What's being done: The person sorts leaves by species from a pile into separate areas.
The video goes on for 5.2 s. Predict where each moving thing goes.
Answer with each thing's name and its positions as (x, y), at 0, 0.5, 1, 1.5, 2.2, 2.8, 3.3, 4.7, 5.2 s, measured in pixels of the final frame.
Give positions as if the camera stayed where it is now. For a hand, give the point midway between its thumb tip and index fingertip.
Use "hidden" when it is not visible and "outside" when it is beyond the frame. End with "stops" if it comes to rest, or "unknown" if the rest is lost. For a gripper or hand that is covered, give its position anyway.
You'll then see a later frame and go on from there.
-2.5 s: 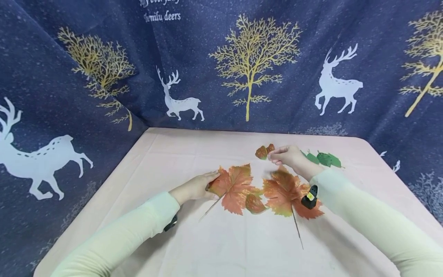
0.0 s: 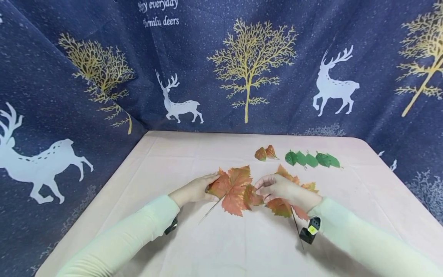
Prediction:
small brown leaf: (252, 198) (254, 177) (251, 161) (249, 150) (245, 152) (248, 153) stops
right hand: (256, 193) (257, 172) (254, 158) (252, 148) (248, 147) (251, 149) (253, 147) (283, 167) (291, 187)

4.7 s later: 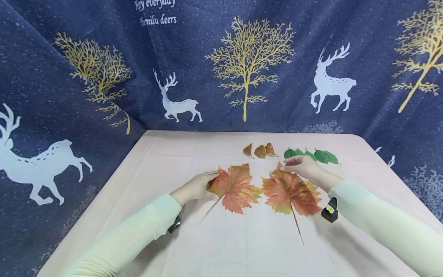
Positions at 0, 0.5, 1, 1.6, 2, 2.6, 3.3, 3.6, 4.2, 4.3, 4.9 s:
orange maple leaf: (234, 187) (234, 187) (234, 188) (236, 188) (237, 190) (241, 189) (227, 168) (218, 159) (214, 152) (212, 152) (205, 155)
left hand: (217, 186) (218, 185) (216, 187) (217, 213) (216, 216) (216, 209) (201, 187) (193, 177) (191, 168) (190, 167) (185, 166)
right hand: (282, 165) (290, 184) (290, 187) stops

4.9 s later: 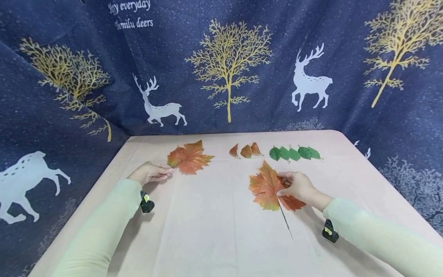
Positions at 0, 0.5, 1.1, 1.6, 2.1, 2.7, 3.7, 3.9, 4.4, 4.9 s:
large orange maple leaf: (275, 190) (275, 190) (277, 190) (272, 192) (267, 183) (247, 169) (211, 156) (208, 156) (208, 156) (203, 157)
left hand: (170, 170) (168, 176) (167, 177) (166, 178) stops
right hand: (277, 185) (279, 183) (282, 186) (279, 187) (274, 178) (254, 165) (217, 151) stops

